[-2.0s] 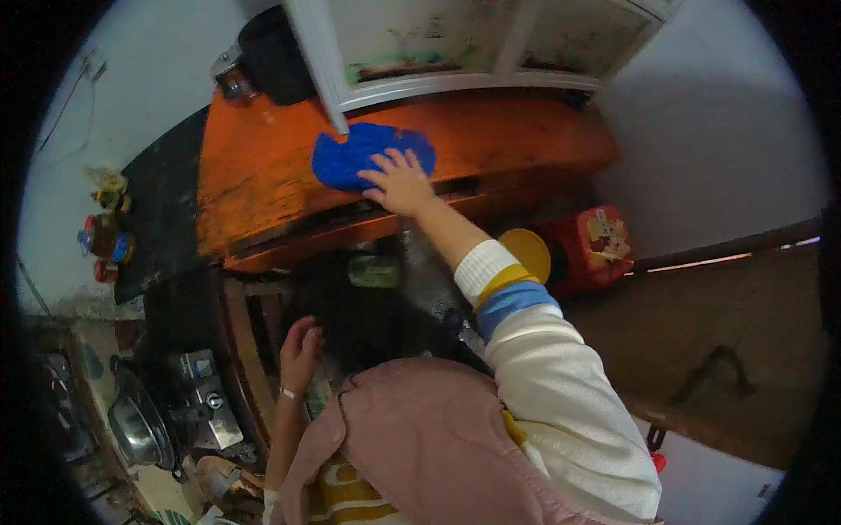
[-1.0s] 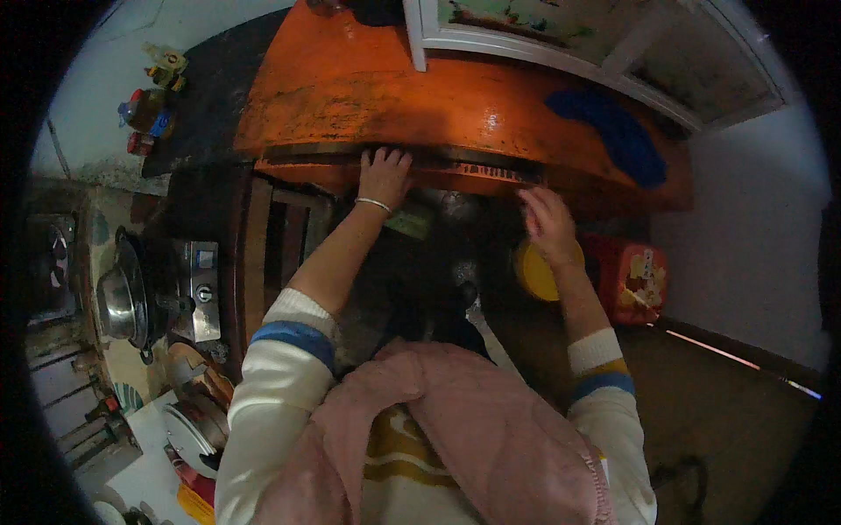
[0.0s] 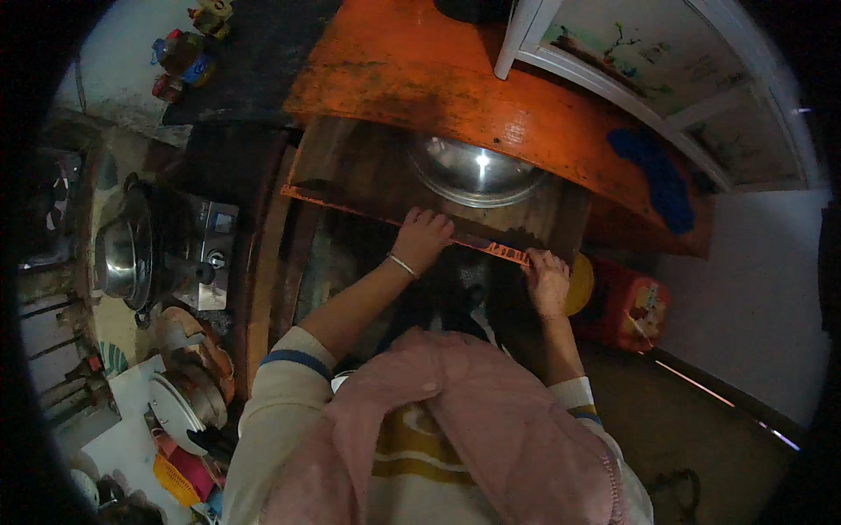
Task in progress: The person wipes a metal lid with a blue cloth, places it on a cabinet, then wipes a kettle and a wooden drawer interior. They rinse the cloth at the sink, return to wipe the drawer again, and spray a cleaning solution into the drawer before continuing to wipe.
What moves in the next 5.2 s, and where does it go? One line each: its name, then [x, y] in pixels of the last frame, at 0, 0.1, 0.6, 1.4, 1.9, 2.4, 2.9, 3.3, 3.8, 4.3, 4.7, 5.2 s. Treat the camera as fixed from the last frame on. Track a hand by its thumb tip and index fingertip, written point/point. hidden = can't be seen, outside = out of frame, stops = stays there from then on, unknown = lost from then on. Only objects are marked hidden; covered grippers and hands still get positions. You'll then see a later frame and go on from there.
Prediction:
blue cloth: [657, 175] [657, 175] [657, 175] [657, 175] [657, 175] [657, 175] [657, 175] [657, 175] [657, 175] [657, 175] [645, 159] [624, 190]
wooden drawer with orange front: [434, 188] [435, 188] [433, 195] [426, 212] [422, 218] [404, 218] [419, 217] [419, 217] [419, 217] [419, 217] [427, 222] [428, 227]
domed metal lid: [476, 168] [476, 168] [476, 168] [476, 168] [453, 200] [467, 234] [373, 160] [277, 75] [325, 64] [268, 71] stops
left hand: [447, 242]/[450, 224] [446, 243]/[450, 224] [429, 260]/[433, 245] [411, 300]/[416, 291] [413, 305]/[419, 289] [386, 308]/[392, 295] [306, 315]/[306, 304] [303, 354]/[301, 345] [326, 375]/[327, 370] [306, 310]/[302, 299] [327, 265]/[325, 267] [323, 268]/[317, 269]
right hand: [527, 267]/[531, 251] [527, 268]/[530, 252] [517, 286]/[516, 271] [480, 291]/[480, 272] [460, 189]/[464, 169] [500, 203]/[502, 181] [328, 106]/[328, 95] [244, 29]/[243, 20] [258, 31]/[263, 23] [299, 159]/[290, 136] [657, 178]/[672, 166] [616, 197]/[623, 197]

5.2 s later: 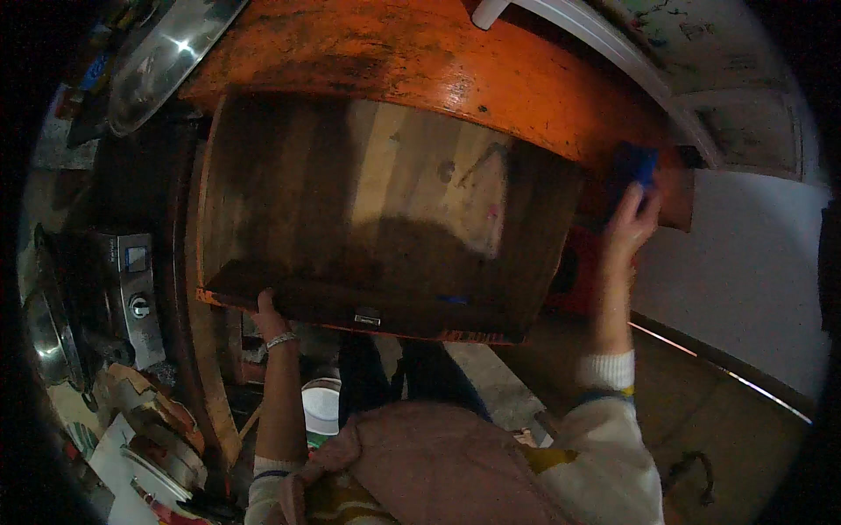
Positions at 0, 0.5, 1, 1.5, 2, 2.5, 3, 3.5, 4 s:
blue cloth: [633, 173] [471, 162] [289, 175] [430, 93] [504, 147] [298, 127] [299, 97] [270, 224] [330, 248]
wooden drawer with orange front: [388, 220] [358, 214] [332, 215] [317, 234] [324, 226] [327, 228] [320, 234] [331, 238] [322, 245]
left hand: [265, 290]/[258, 288] [273, 296]/[251, 291] [280, 295]/[255, 289] [313, 327]/[278, 321] [297, 316]/[271, 315] [300, 298]/[269, 293] [304, 297]/[271, 291] [282, 299]/[271, 289] [267, 305]/[276, 289]
right hand: [626, 182]/[629, 180] [485, 159]/[495, 145] [314, 227]/[300, 211] [422, 87]/[441, 76] [489, 107]/[499, 98] [274, 150]/[277, 132] [292, 96]/[303, 86] [288, 272]/[266, 268] [345, 281]/[326, 278]

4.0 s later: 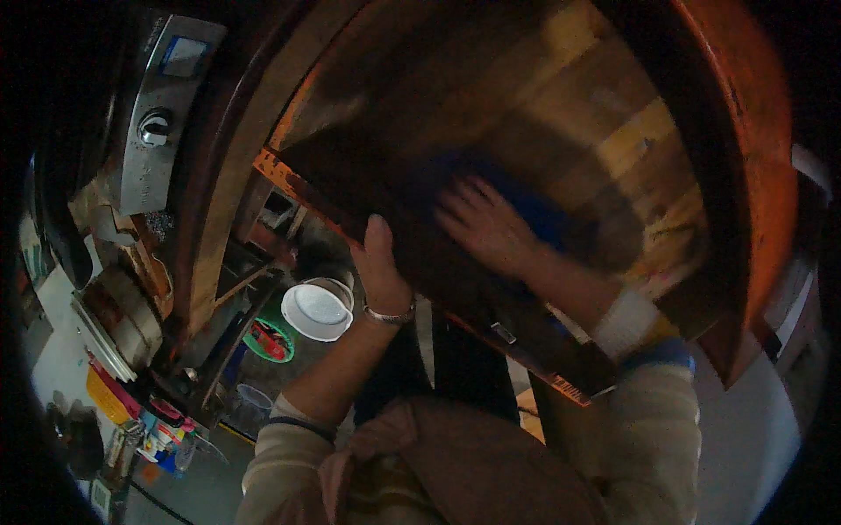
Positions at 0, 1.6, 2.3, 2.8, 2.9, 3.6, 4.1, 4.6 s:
blue cloth: [499, 199] [593, 269] [506, 206] [695, 211] [693, 244] [694, 230] [612, 301] [436, 168]
wooden drawer with orange front: [493, 190] [542, 205] [547, 185] [561, 181] [562, 177] [559, 194] [553, 176] [548, 207]
left hand: [358, 219]/[377, 195] [332, 269]/[333, 243] [318, 151]/[266, 137] [320, 165]/[267, 139] [321, 161]/[266, 140] [301, 168]/[268, 145] [333, 172]/[278, 147] [317, 172]/[269, 152]
right hand: [468, 235]/[448, 217] [442, 380]/[443, 376] [491, 258]/[471, 229] [703, 196]/[710, 197] [688, 241]/[700, 248] [709, 223]/[719, 230] [558, 310]/[567, 322] [454, 264]/[444, 243]

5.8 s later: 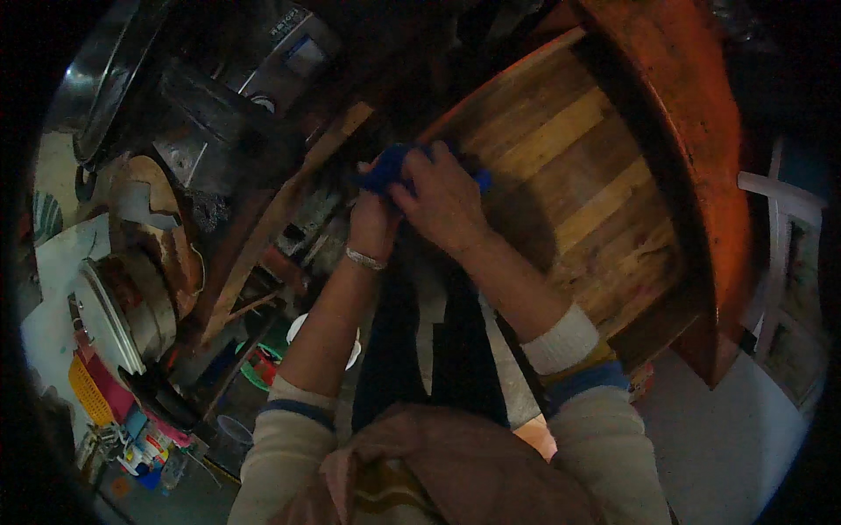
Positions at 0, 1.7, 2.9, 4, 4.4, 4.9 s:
blue cloth: [407, 168] [548, 215] hidden [509, 165] stops
wooden drawer with orange front: [552, 210] [590, 238] stops
white spray bottle with blue label: hidden hidden [146, 451] [148, 456] outside outside
left hand: [364, 160]/[393, 149] [426, 175]/[411, 152] [243, 504]/[243, 507] [133, 456]/[128, 452] unknown
right hand: [410, 201]/[422, 187] [546, 261]/[536, 248] [387, 254]/[384, 204] [309, 481]/[301, 472] outside outside

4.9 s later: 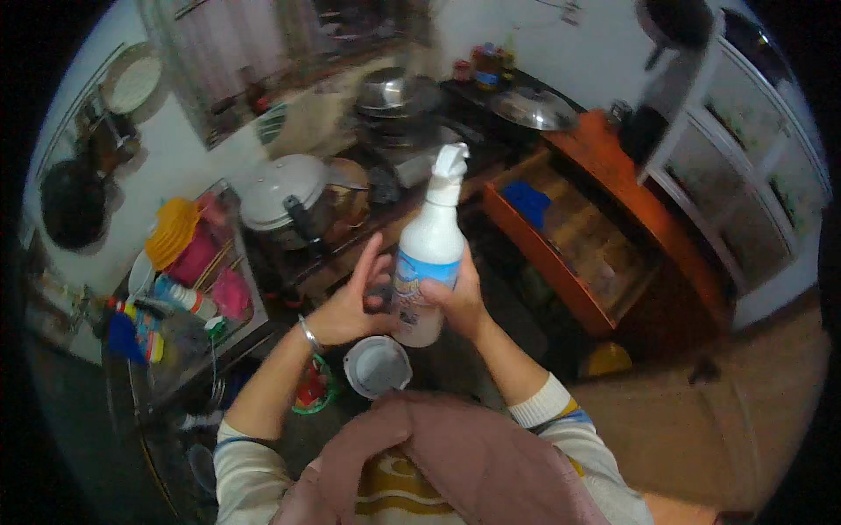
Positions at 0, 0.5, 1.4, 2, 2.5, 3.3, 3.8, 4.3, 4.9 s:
white spray bottle with blue label: [427, 262] [614, 296] [601, 317] [580, 226] [565, 222] [607, 267] [606, 244] [576, 236] [595, 356]
left hand: [400, 321]/[376, 230] [573, 337]/[586, 282] [425, 263]/[426, 259] [425, 260]/[425, 259] [425, 254]/[425, 253] [436, 245]/[437, 246] [443, 245]/[444, 244] [428, 261]/[429, 260] [429, 249]/[431, 248]
right hand: [415, 284]/[434, 224] [623, 249]/[631, 238] [622, 277]/[633, 277] [598, 188]/[598, 189] [585, 186]/[584, 187] [641, 248]/[640, 248] [588, 220]/[581, 216] [557, 212]/[557, 206] [623, 319]/[631, 319]

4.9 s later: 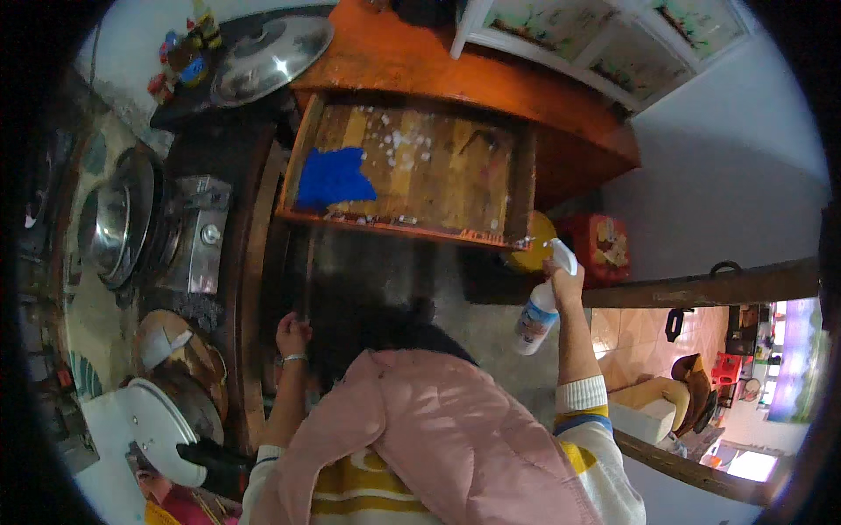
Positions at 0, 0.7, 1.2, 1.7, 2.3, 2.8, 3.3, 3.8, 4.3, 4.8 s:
blue cloth: [334, 177] [334, 177] [334, 177] [350, 170] [338, 86] [431, 96] [375, 84] [479, 105] [513, 119] [502, 112]
wooden drawer with orange front: [410, 171] [410, 171] [410, 171] [386, 156] [377, 165] [371, 158] [380, 160] [388, 162] [415, 169] [381, 158]
white spray bottle with blue label: [541, 310] [424, 37] [408, 26] stops
left hand: [295, 319]/[295, 313] [309, 343]/[309, 339] [289, 277]/[283, 272] [299, 200]/[288, 195] [295, 205]/[285, 198] [293, 202]/[283, 194] [292, 209]/[283, 204] [287, 212]/[279, 206] [270, 216]/[264, 215] [288, 207]/[280, 203]
right hand: [548, 258]/[553, 246] [419, 0]/outside [397, 56]/[408, 40] [376, 164]/[368, 153] [325, 97]/[315, 95] [428, 106]/[418, 102] [385, 101]/[375, 99] [476, 113]/[473, 104] [521, 127]/[513, 114] [507, 119]/[499, 106]

